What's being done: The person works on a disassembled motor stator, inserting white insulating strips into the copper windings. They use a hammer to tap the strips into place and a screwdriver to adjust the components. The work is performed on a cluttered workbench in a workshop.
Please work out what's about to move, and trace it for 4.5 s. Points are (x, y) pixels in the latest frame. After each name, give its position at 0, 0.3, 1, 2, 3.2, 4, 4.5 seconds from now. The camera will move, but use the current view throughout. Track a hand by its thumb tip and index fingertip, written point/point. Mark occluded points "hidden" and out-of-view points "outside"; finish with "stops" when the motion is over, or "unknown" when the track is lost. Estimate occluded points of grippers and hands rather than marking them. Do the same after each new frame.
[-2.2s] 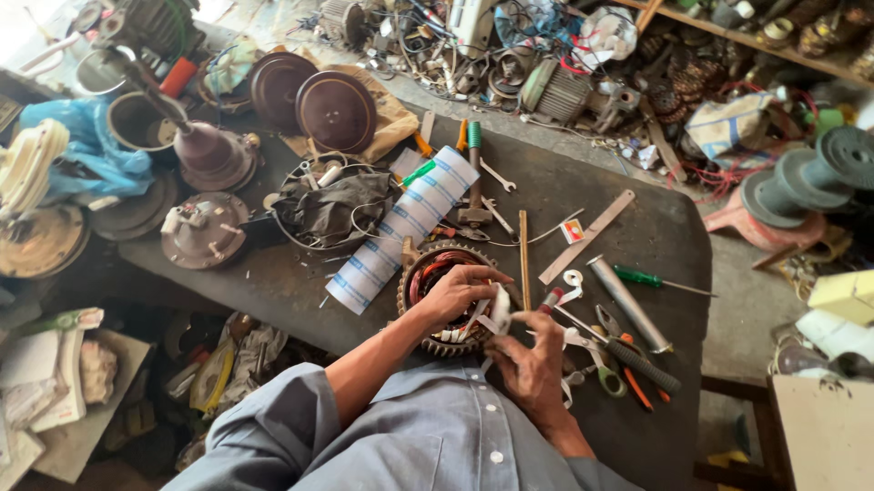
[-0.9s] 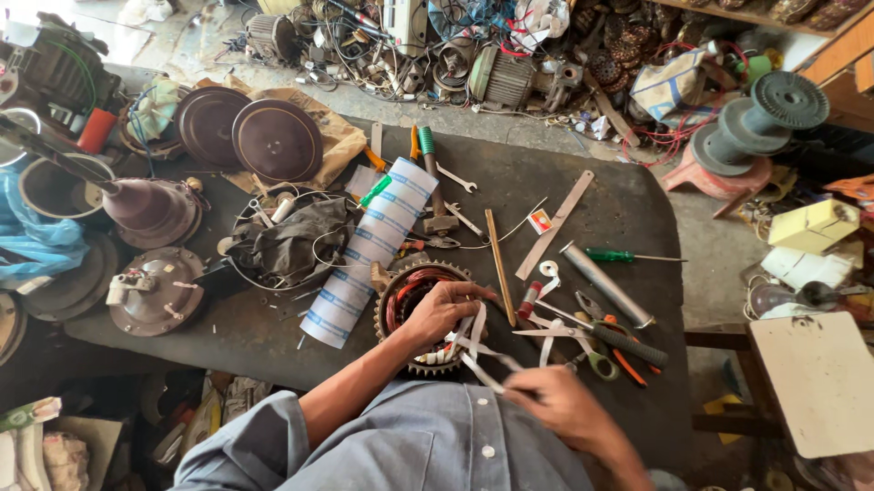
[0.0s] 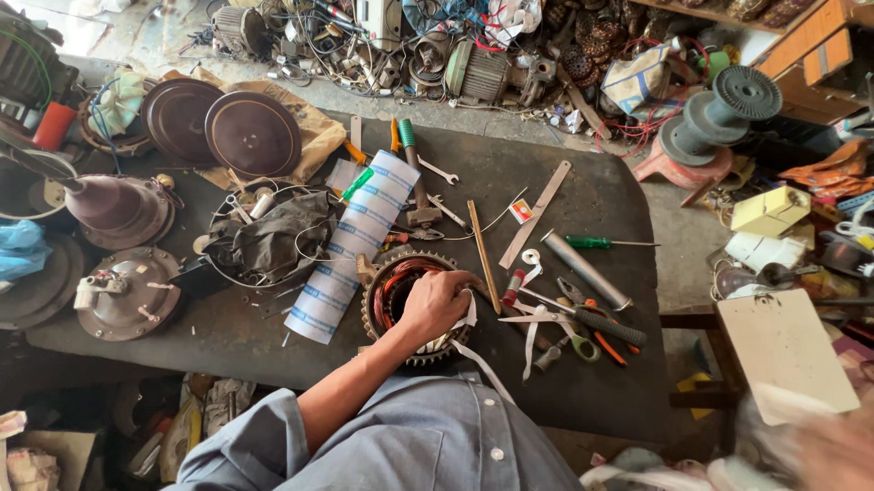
white cloth tape strip: (481, 366) (496, 342) (481, 327) (469, 306) (440, 327) (436, 324) (458, 346)
left hand: (465, 294)/(476, 283) (481, 307)/(500, 292) (483, 313)/(508, 291) (470, 291)/(478, 272) (425, 330)/(401, 283) (440, 351)/(405, 289) (453, 361)/(423, 312)
right hand: (677, 391)/(673, 387) (519, 351)/(532, 306) (483, 327)/(473, 300) (463, 332)/(469, 310) (437, 316)/(437, 311) (436, 314)/(430, 309) (427, 313)/(428, 308)

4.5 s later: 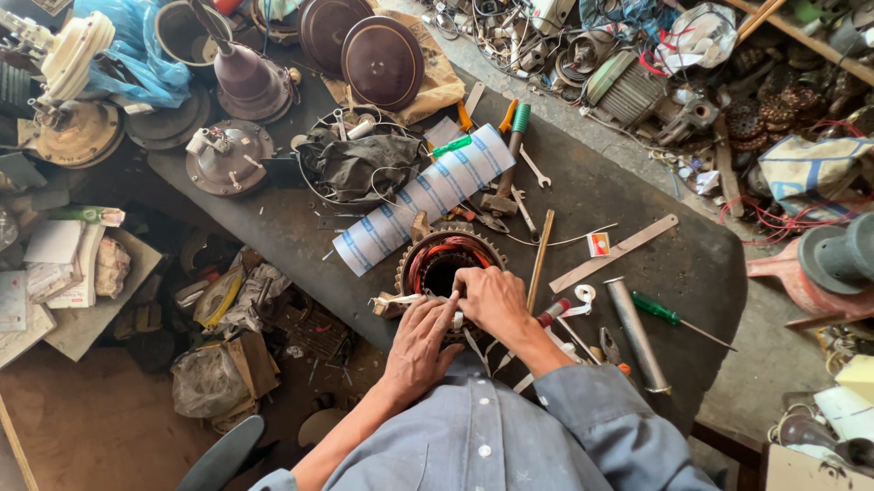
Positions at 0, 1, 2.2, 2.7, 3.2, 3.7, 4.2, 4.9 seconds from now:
white cloth tape strip: (471, 338) (458, 301) (513, 367) (484, 349) (481, 342) (476, 347) (483, 349) (488, 348)
right hand: (458, 293)/(461, 289) (454, 282)/(457, 272) (589, 429)/(586, 422) (489, 346)/(482, 343) (479, 342)/(483, 340) (476, 344)/(469, 354) (481, 351)/(478, 365) (490, 359)/(488, 373)

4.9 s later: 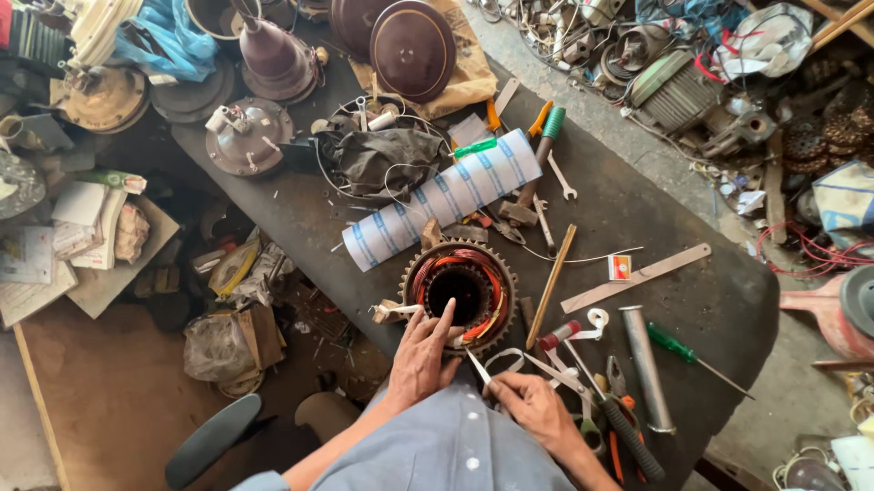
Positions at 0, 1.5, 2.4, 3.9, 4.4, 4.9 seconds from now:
white cloth tape strip: (492, 368) (478, 366) (477, 328) (477, 361) (468, 376) (470, 377)
left hand: (457, 360)/(450, 298) (462, 360)/(445, 300) (462, 350)/(441, 295) (452, 357)/(454, 305) (452, 364)/(452, 321) (452, 362)/(448, 317)
right hand: (492, 381)/(488, 394) (481, 368)/(475, 367) (470, 329)/(473, 307) (483, 366)/(479, 353) (461, 366)/(460, 335) (469, 370)/(462, 353)

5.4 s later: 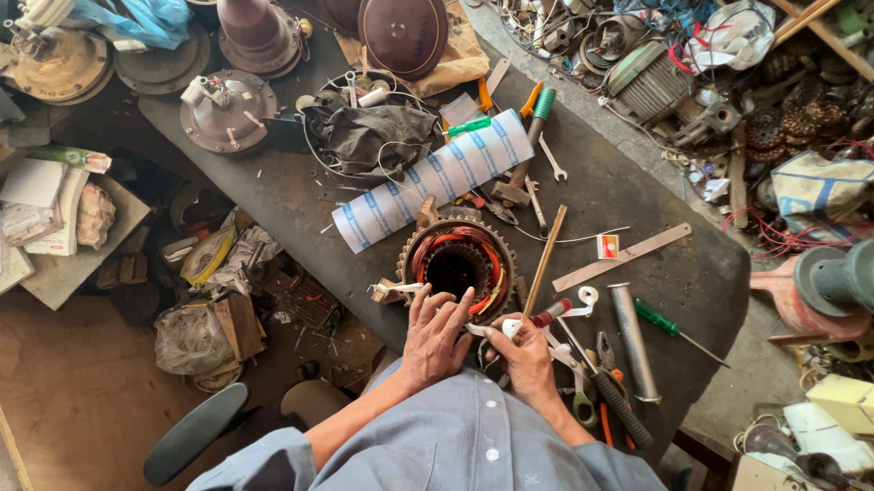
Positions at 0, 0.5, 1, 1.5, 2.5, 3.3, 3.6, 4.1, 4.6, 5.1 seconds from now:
white cloth tape strip: (494, 331) (491, 333) (499, 315) (499, 345) (497, 335) (486, 352) (479, 345) (476, 341) stops
red-headed mallet with black grip: (593, 371) (593, 371) (593, 371) (593, 371) (593, 371) (588, 357) (540, 308) (510, 288) (504, 287) (507, 302)
left hand: (469, 335)/(469, 287) (471, 327)/(474, 279) (475, 311)/(480, 252) (477, 302)/(478, 243) (470, 327)/(474, 277) (454, 344)/(461, 337) (449, 345)/(457, 341) (447, 348)/(452, 345) stops
right hand: (490, 329)/(494, 326) (508, 334)/(503, 326) (486, 311)/(487, 294) (485, 289)/(489, 284) (476, 329)/(482, 313) (579, 357)/(586, 344) (545, 326)/(539, 292) (515, 308)/(497, 267) (514, 314)/(490, 271) (519, 328)/(498, 282)

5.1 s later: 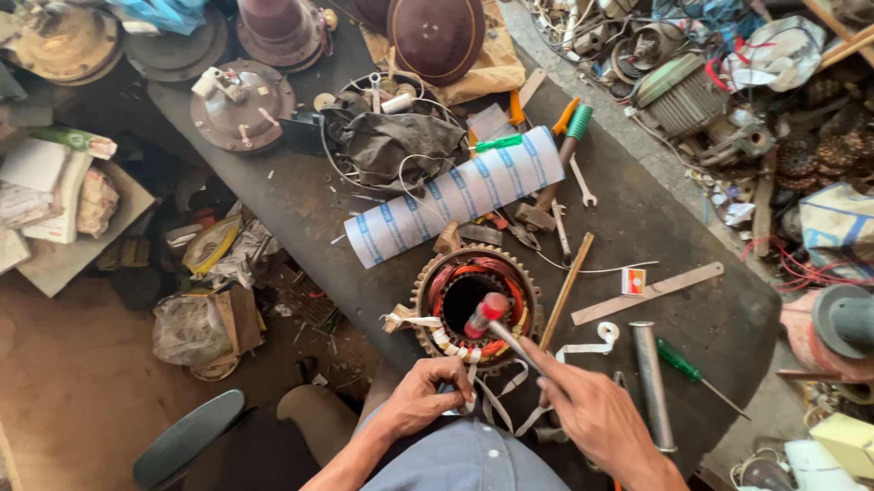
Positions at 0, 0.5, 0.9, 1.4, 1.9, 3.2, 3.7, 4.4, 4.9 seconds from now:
white cloth tape strip: (492, 390) (501, 400) (501, 404) (487, 405) (484, 401) (501, 410) (487, 402) stops
red-headed mallet with black grip: (538, 366) (546, 422) (546, 424) (533, 401) (535, 382) (538, 421) (543, 389) (552, 412) (542, 412)
right hand: (545, 387)/(525, 333) (555, 440)/(527, 404) (551, 437)/(520, 398) (533, 424)/(522, 367) (532, 395)/(519, 347) (532, 427)/(518, 396) (536, 400)/(533, 361) (534, 412)/(538, 393) (526, 409)/(541, 410)

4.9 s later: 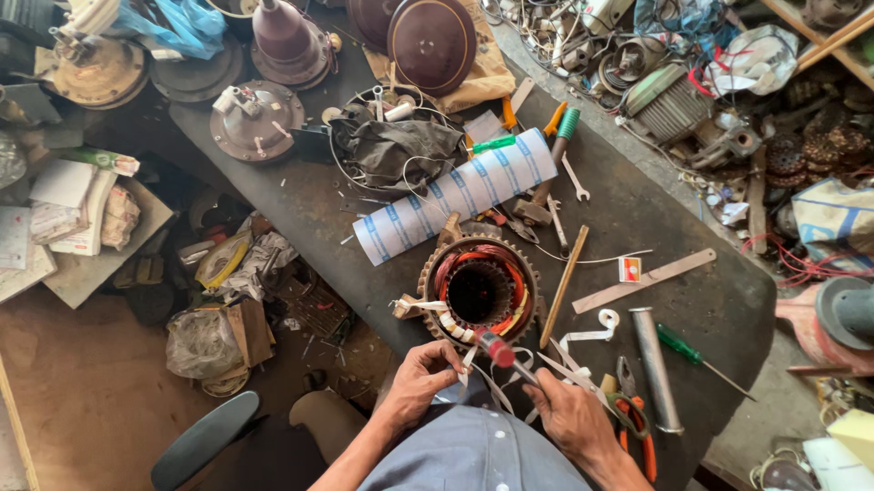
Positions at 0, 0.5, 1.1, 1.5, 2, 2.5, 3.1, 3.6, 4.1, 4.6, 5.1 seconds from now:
white cloth tape strip: (489, 381) (490, 381) (528, 377) (529, 350) (509, 358) (521, 405) (531, 412) (516, 378) (507, 382) stops
red-headed mallet with black grip: (546, 396) (531, 365) (598, 385) (602, 392) stops
left hand: (460, 376)/(460, 372) (461, 376)/(460, 372) (520, 353)/(538, 345) (542, 321)/(561, 302) (534, 307)/(551, 293) (489, 382)/(514, 383) (486, 384)/(516, 360) (499, 395)/(517, 375) stops
right hand: (529, 387)/(544, 389) (521, 360)/(529, 387) (592, 385)/(601, 389) (550, 349)/(560, 326) (538, 377)/(537, 364) (566, 389)/(565, 373) (534, 343)/(539, 328) (494, 294)/(496, 288) (490, 298)/(494, 290) (488, 300)/(491, 292) (488, 305)/(491, 300)

